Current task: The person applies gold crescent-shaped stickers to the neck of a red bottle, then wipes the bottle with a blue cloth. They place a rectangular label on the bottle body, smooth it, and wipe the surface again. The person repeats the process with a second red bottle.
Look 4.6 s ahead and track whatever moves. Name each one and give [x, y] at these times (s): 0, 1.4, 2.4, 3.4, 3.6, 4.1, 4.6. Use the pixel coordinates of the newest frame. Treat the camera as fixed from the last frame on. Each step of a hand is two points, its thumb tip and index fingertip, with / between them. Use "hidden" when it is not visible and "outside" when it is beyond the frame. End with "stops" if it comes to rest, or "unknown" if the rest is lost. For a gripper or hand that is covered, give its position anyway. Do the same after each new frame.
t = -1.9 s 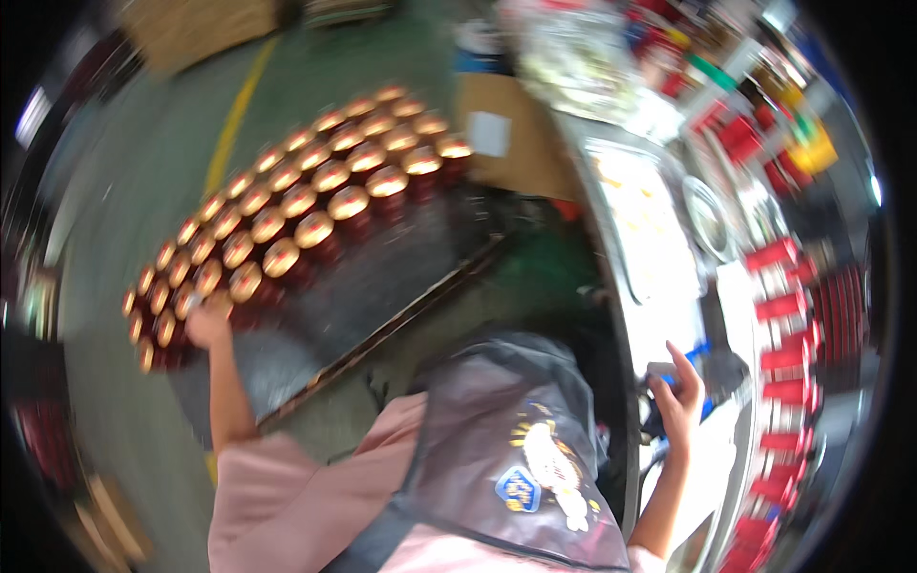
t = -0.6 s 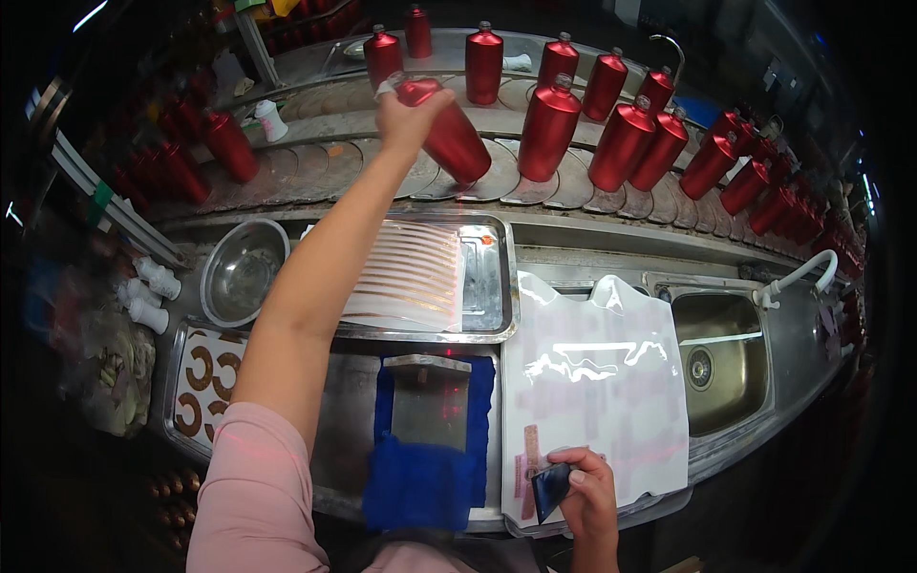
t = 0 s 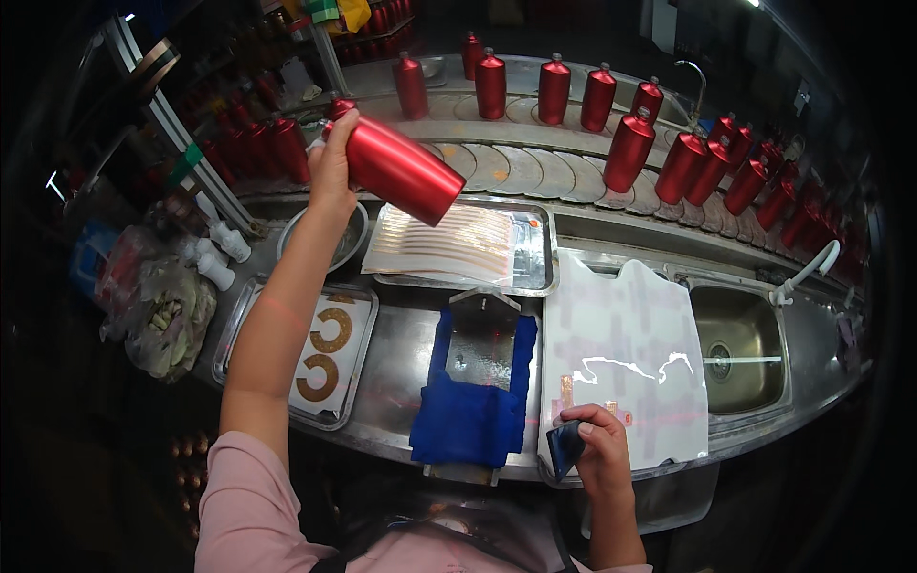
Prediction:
red bottle: [291, 149] [291, 149] [452, 117] [389, 344] [403, 341] stops
red bottle: [400, 169] [668, 172] stops
dark blue scraper: [565, 447] [564, 412] [548, 416] [536, 452] [578, 450] [623, 441] [582, 434]
left hand: [349, 112]/[353, 123] [466, 77]/[438, 77] [436, 78]/[434, 85] [381, 304]/[380, 287] [409, 324]/[402, 294] [276, 344]/[272, 329] [240, 306]/[219, 302]
right hand: [583, 429]/[567, 415] [576, 392]/[567, 382] [561, 399]/[551, 387] [520, 407]/[504, 391] [572, 403]/[558, 386] [614, 393]/[611, 379] [575, 388]/[572, 375]

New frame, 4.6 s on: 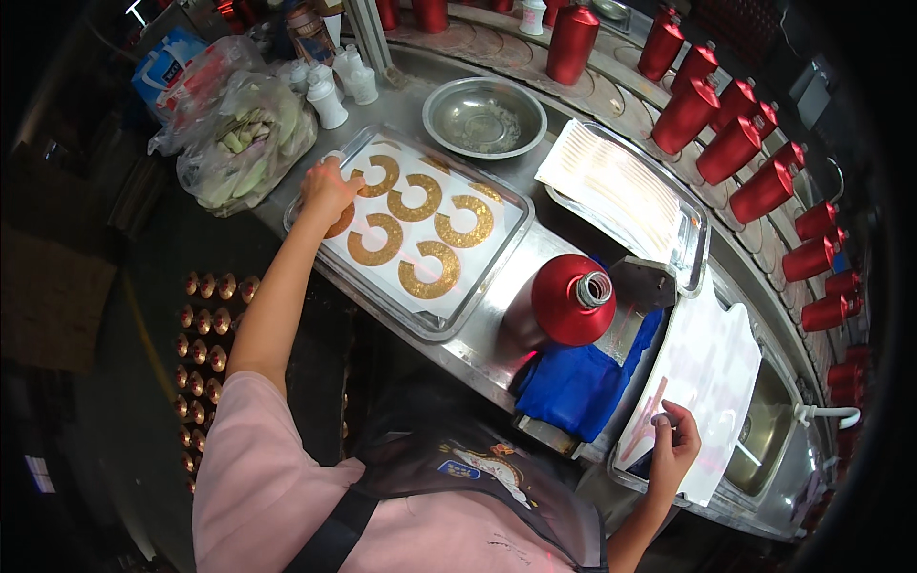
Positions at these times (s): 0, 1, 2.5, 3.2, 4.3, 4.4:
red bottle: [563, 304] [563, 304] [554, 283] stops
gold crescent sticker: [377, 175] [353, 167] [564, 301] [563, 307] stops
dark blue scraper: [645, 460] [589, 460] [613, 350] [597, 361] stops
left hand: [361, 180]/[336, 168] [338, 150]/[337, 132] [533, 285]/[517, 217] [545, 297]/[558, 237] stops
right hand: [662, 417]/[665, 404] [594, 422]/[594, 405] [592, 298]/[594, 256] [579, 312]/[598, 254] [583, 301]/[589, 254] [583, 302]/[589, 255]

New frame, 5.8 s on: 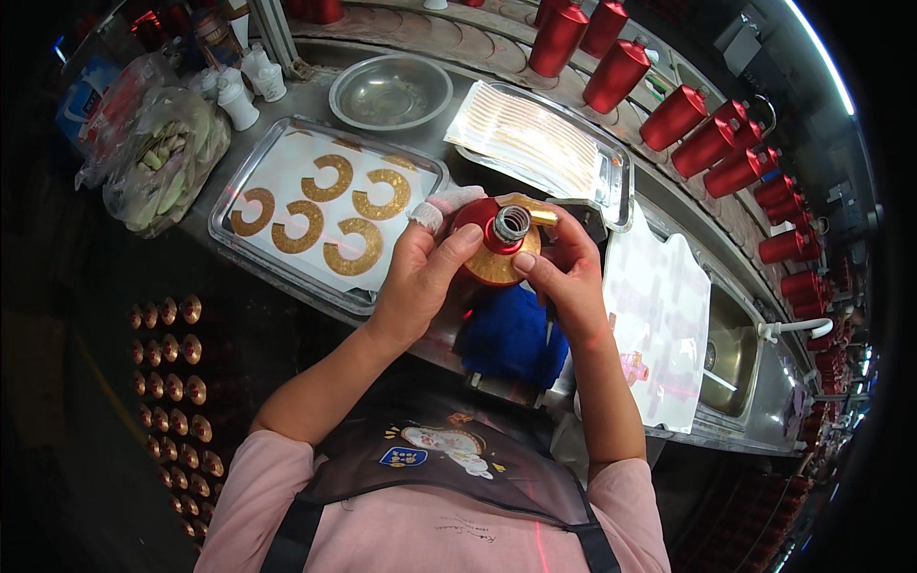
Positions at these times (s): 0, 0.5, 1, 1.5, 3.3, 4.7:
dark blue scraper: [550, 312] [550, 314] [554, 312] [547, 309] [545, 308] [537, 332]
left hand: [472, 225]/[480, 192] [470, 243]/[480, 197] [479, 302]/[459, 211] [479, 287]/[463, 235] [492, 312]/[490, 210] [470, 257]/[483, 204]

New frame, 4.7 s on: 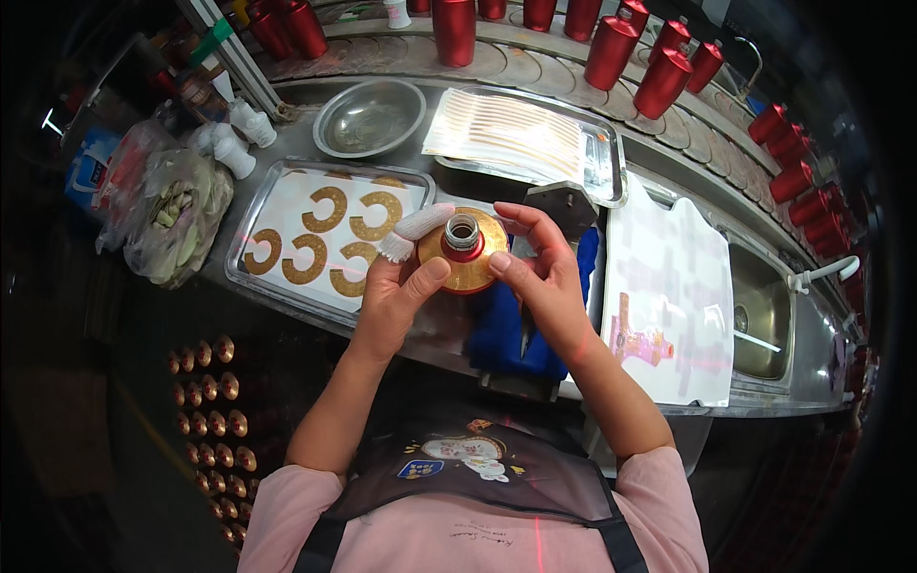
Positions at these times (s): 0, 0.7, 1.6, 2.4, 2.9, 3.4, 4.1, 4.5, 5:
gold crescent sticker: [463, 271] [470, 266] [469, 266] [475, 259] [477, 258] [477, 261] [471, 261] [470, 266] [466, 258]
dark blue scraper: [526, 324] [529, 320] [536, 311] [540, 293] [548, 262] [549, 212] [490, 284] [489, 272] [533, 272]
left hand: [440, 262]/[449, 210] [462, 274]/[455, 209] [473, 278]/[464, 213] [485, 263]/[475, 215] [488, 264]/[479, 213] [493, 278]/[477, 212] [492, 289]/[476, 212] [500, 277]/[458, 211] [479, 261]/[451, 204]
right hand: [487, 261]/[497, 208] [491, 265]/[495, 229] [485, 247]/[488, 225] [499, 225]/[489, 224] [533, 271]/[543, 232] [535, 210]/[546, 187] [511, 294]/[500, 286] [513, 290]/[499, 280] [520, 283]/[529, 268]

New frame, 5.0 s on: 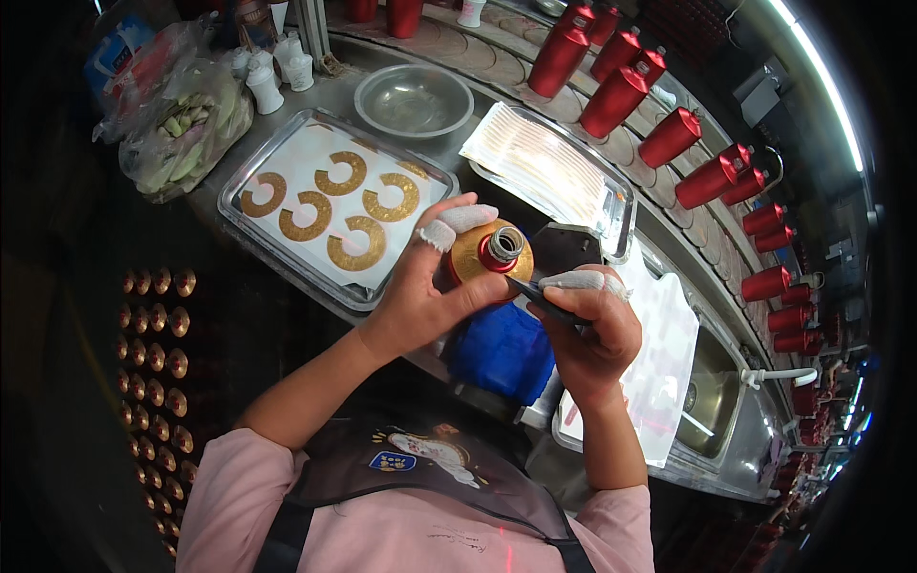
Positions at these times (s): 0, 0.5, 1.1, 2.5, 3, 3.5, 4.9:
red bottle: [490, 259] [487, 262] [495, 269] [477, 270] [462, 275] [455, 276] [478, 269]
gold crescent sticker: [486, 269] [482, 272] [492, 279] [476, 285] [460, 290] [449, 292] [478, 280]
dark blue scraper: [545, 301] [525, 303] [508, 305] [424, 347] [504, 343] [527, 233] [548, 245]
left hand: [499, 277]/[486, 215] [472, 286]/[492, 224] [506, 306]/[501, 229] [494, 318]/[472, 235] [479, 321]/[461, 235] [448, 334]/[471, 231] [487, 320]/[482, 222]
right hand: [527, 307]/[546, 297] [522, 309]/[526, 301] [495, 313]/[507, 303] [440, 365]/[428, 351] [498, 333]/[509, 316] [505, 227]/[518, 217] [531, 231]/[543, 225]

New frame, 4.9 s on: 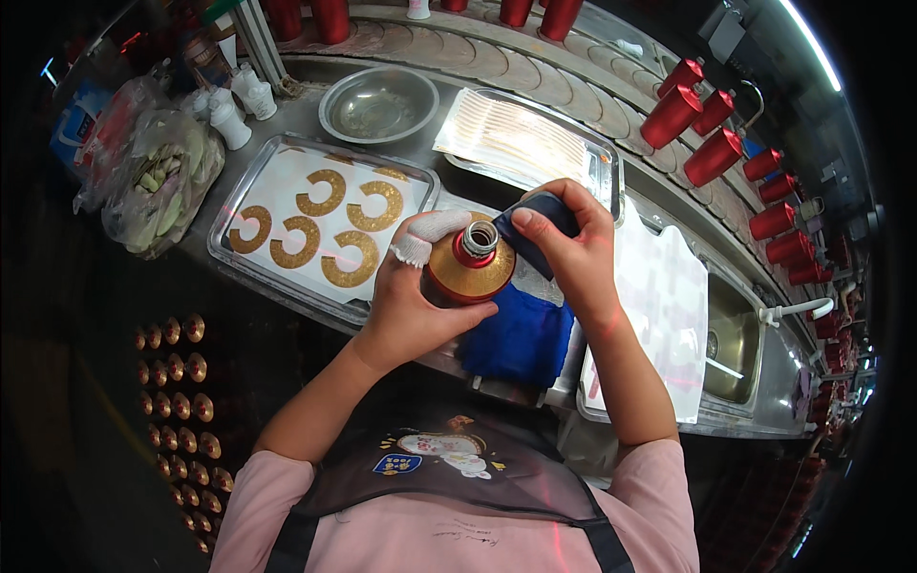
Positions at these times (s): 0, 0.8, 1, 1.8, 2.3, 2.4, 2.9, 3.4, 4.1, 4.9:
red bottle: [468, 264] [472, 267] [469, 268] [481, 253] [481, 255] [481, 257] [486, 258] [459, 268] [443, 280] [447, 276]
gold crescent sticker: [471, 275] [474, 284] [473, 281] [487, 258] [487, 262] [487, 261] [493, 264] [449, 282] [437, 297] [446, 295]
dark blue scraper: [534, 226] [516, 182] [541, 253] [513, 312] [476, 332] [509, 302] [491, 304] [494, 280] [493, 292] [480, 183]
left hand: [488, 312]/[463, 217] [472, 332]/[473, 226] [478, 323]/[463, 240] [511, 300]/[441, 221] [501, 289]/[455, 222] [509, 306]/[463, 223] [504, 297]/[457, 230] [472, 322]/[462, 228] [409, 334]/[473, 240] [458, 335]/[428, 213]
right hand: [514, 216]/[526, 206] [493, 192]/[505, 180] [522, 266]/[526, 249] [501, 310]/[504, 301] [475, 326]/[467, 320] [499, 302]/[498, 288] [494, 317]/[490, 308] [508, 306]/[507, 296] [509, 323]/[503, 315] [458, 196]/[466, 176]

